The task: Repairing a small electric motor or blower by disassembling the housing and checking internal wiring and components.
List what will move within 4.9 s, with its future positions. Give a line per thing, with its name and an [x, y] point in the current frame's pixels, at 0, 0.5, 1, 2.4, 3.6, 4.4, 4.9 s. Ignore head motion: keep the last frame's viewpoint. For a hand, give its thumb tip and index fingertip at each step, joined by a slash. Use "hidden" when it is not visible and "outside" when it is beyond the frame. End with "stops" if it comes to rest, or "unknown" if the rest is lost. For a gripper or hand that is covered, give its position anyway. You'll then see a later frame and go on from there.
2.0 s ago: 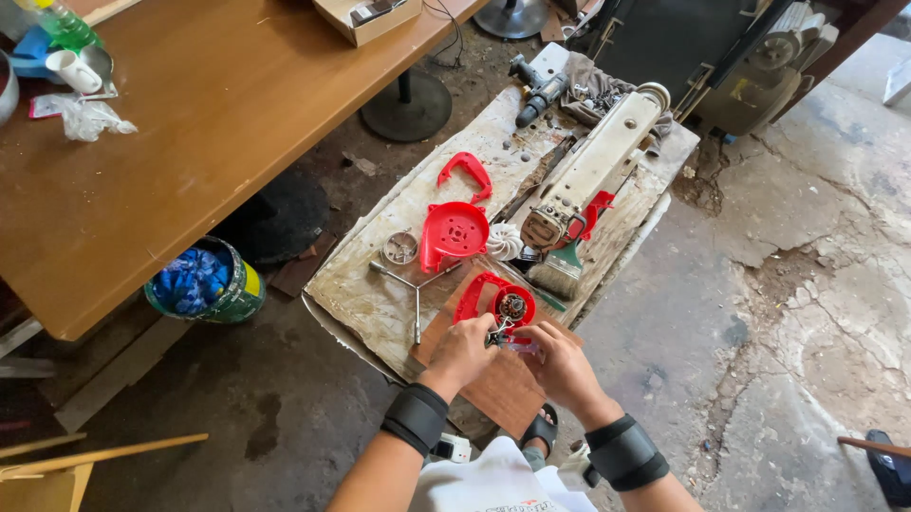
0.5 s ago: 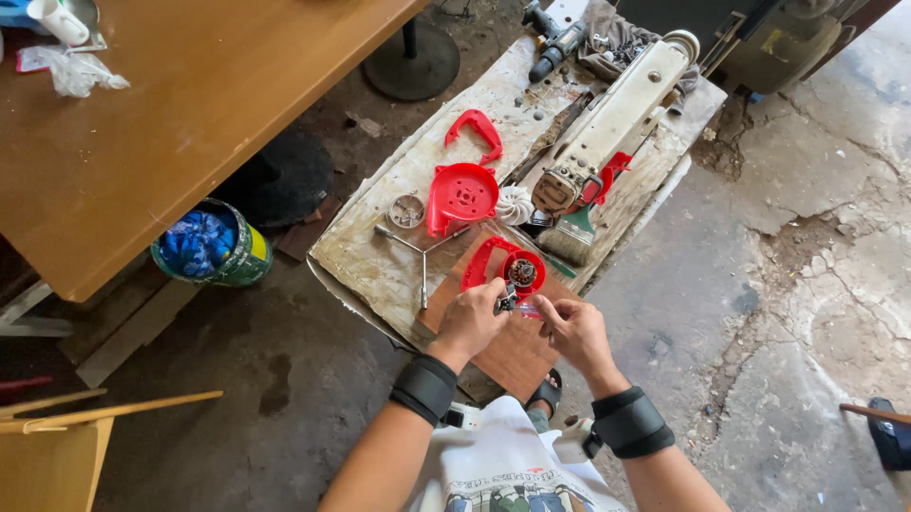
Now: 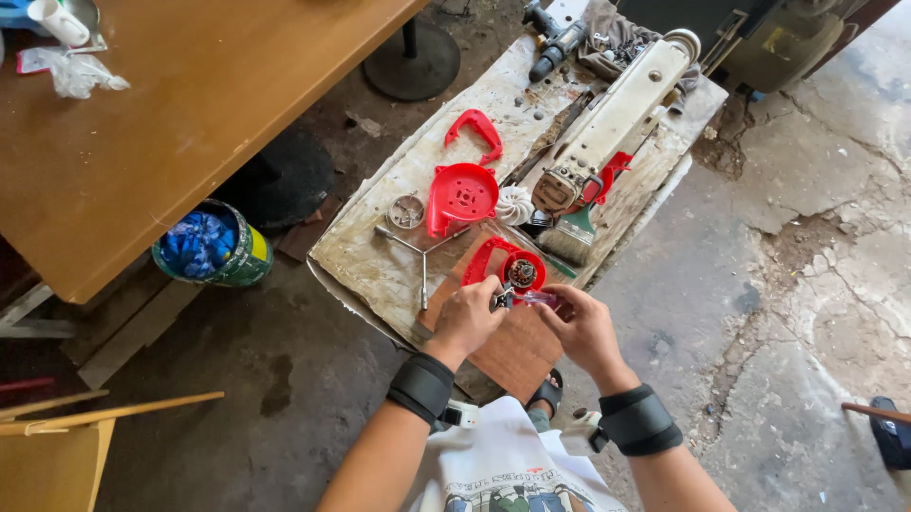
right hand: [540, 308]/[544, 292] [532, 307]/[538, 299] [535, 299]/[537, 306] [537, 310]/[546, 313] [540, 313]/[551, 304] [545, 314]/[553, 305] [539, 316]/[542, 307]

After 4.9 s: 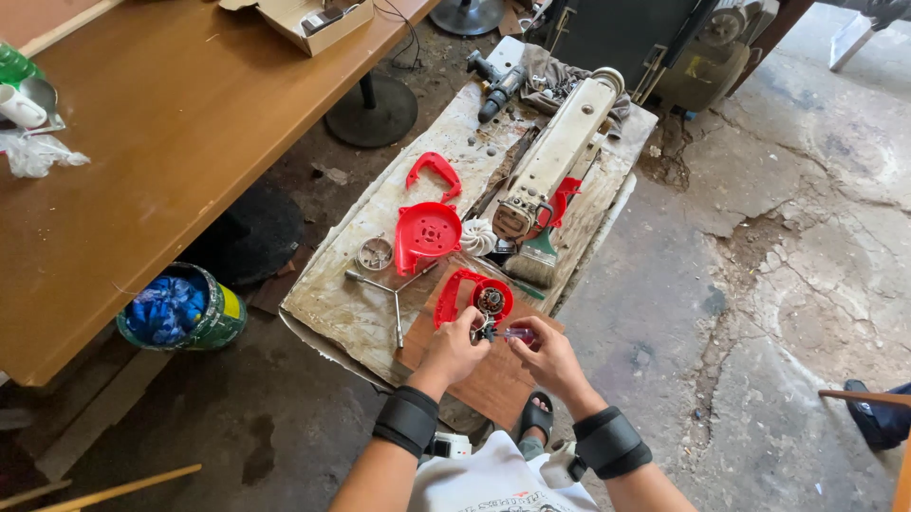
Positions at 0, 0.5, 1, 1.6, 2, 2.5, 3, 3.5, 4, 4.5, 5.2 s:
right hand: [510, 340]/[513, 331] [509, 341]/[508, 327] [512, 346]/[514, 335] [513, 332]/[518, 329] [509, 333]/[515, 331] [505, 346]/[502, 331] [501, 342]/[509, 335] [504, 340]/[510, 344] [507, 339]/[512, 325] [507, 331]/[512, 350] [504, 338]/[511, 325]

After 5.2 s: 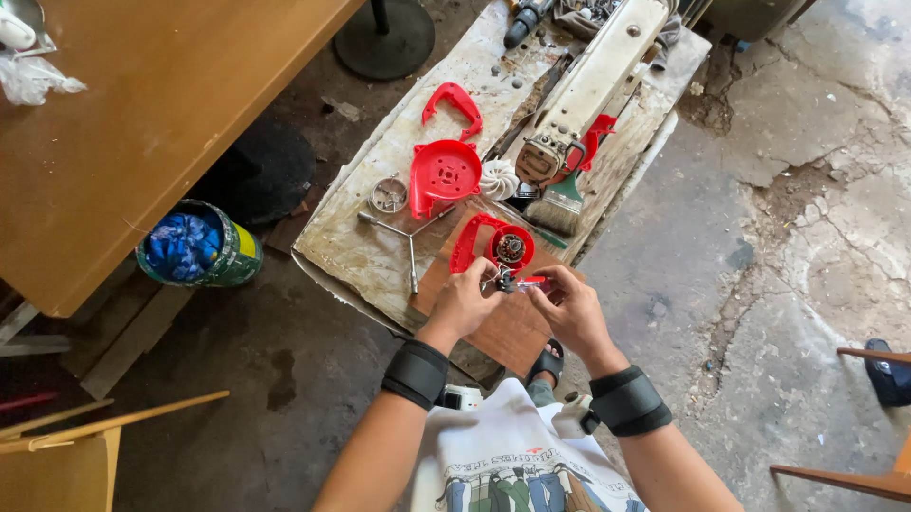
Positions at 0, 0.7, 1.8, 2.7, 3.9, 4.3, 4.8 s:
small screwdriver with translucent red-purple handle: [531, 282] [545, 311] [556, 290] [514, 311] [527, 287] [526, 278] [526, 278]
small black switch: [505, 283] [516, 302] hidden [503, 298] [493, 308] [513, 313] [550, 296]
black cord with white wire leads: [491, 282] [478, 280] [451, 308] [490, 297] [473, 311] [489, 312] [459, 302]
left hand: [503, 290]/[493, 272] [481, 297]/[476, 296] [426, 319]/[423, 302] [508, 324]/[508, 287] [488, 317]/[477, 310] [503, 321]/[496, 312] [466, 312]/[461, 305]
right hand: [529, 290]/[537, 277] [545, 318]/[544, 298] [561, 296]/[557, 291] [522, 309]/[512, 311] [538, 296]/[540, 287] [520, 322]/[513, 301] [557, 300]/[558, 301]

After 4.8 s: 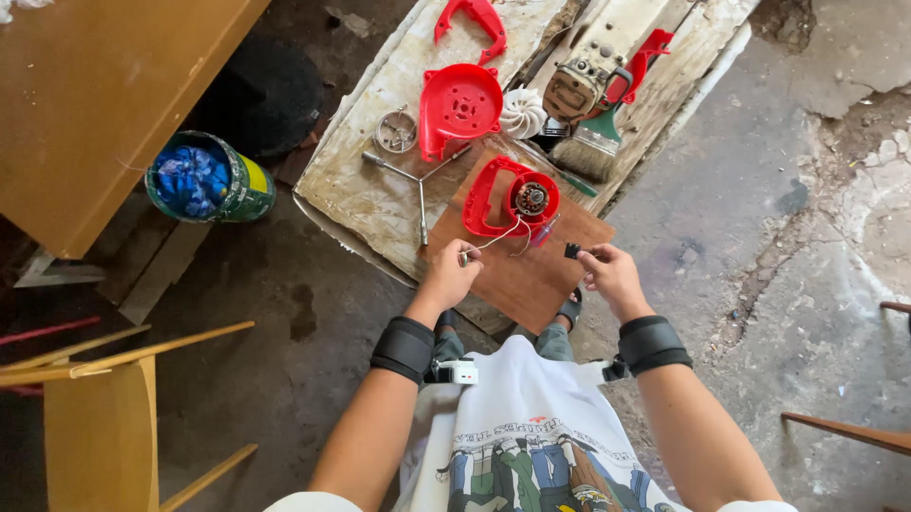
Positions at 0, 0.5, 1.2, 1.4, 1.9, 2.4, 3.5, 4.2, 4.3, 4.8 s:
black cord with white wire leads: [473, 252] [472, 247] [473, 252] [470, 243] [459, 240] [473, 245] [483, 253] [489, 252] stops
left hand: [479, 263]/[474, 255] [466, 260]/[472, 255] [479, 258]/[472, 249] [465, 265]/[457, 245] [452, 256]/[456, 242] [467, 262]/[470, 246] [469, 263]/[474, 256] [476, 265]/[483, 254] stops
right hand: [581, 254]/[582, 254] [582, 257]/[586, 243] [529, 254]/[529, 249] [527, 254]/[528, 264] [538, 255]/[537, 260] [541, 248]/[548, 225] [532, 254]/[534, 236] [534, 253]/[533, 233] [534, 255]/[536, 230] [530, 259]/[524, 255]

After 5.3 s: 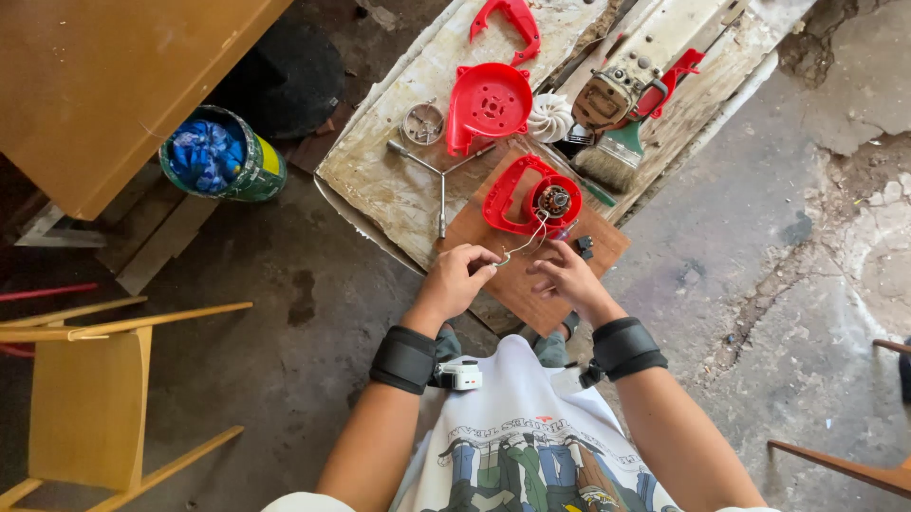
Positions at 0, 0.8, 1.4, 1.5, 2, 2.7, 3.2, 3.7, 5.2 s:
black cord with white wire leads: [504, 259] [518, 259] [519, 256] [520, 257] [516, 258] [500, 236] [515, 257] [519, 259] [532, 252]
left hand: [493, 268]/[495, 261] [510, 265]/[511, 260] [504, 262]/[507, 254] [505, 262]/[508, 255] [502, 271]/[498, 267] [496, 249]/[489, 250] [514, 268]/[514, 256] [523, 272]/[516, 267] [527, 259]/[527, 262]
right hand: [538, 264]/[541, 241] [537, 257]/[531, 257] [554, 258]/[554, 240] [552, 251]/[547, 239] [549, 245]/[540, 247] [536, 251]/[532, 255] [542, 259]/[534, 256] [544, 257]/[536, 252] [538, 268]/[534, 253]

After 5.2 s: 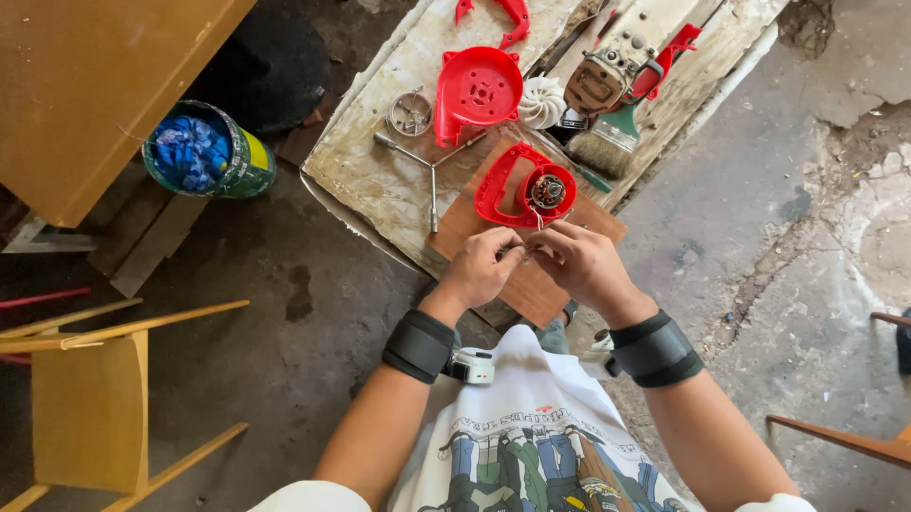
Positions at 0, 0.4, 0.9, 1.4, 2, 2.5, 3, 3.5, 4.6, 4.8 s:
motor stator with copper windings: [547, 192] [547, 192] [547, 192] [547, 192] [547, 192] [547, 192] [547, 192] [550, 180] [564, 171] [553, 196]
black cord with white wire leads: [527, 242] [536, 241] [528, 245] [536, 242] [534, 242] [535, 239] [525, 253] [495, 224] [483, 212] [458, 228]
left hand: [522, 249]/[522, 252] [530, 250]/[527, 245] [521, 252]/[522, 242] [533, 248]/[529, 246] [530, 244]/[527, 243] [532, 250]/[528, 246] [520, 269]/[514, 267] [494, 240]/[481, 231] [482, 218]/[479, 200] [455, 228]/[452, 226]
right hand: [533, 259]/[528, 243] [546, 248]/[544, 243] [553, 236]/[549, 247] [549, 233]/[547, 255] [546, 251]/[547, 233] [548, 235]/[546, 251] [529, 251]/[533, 276] [557, 198]/[568, 173] [565, 201]/[582, 160] [555, 230]/[566, 181]

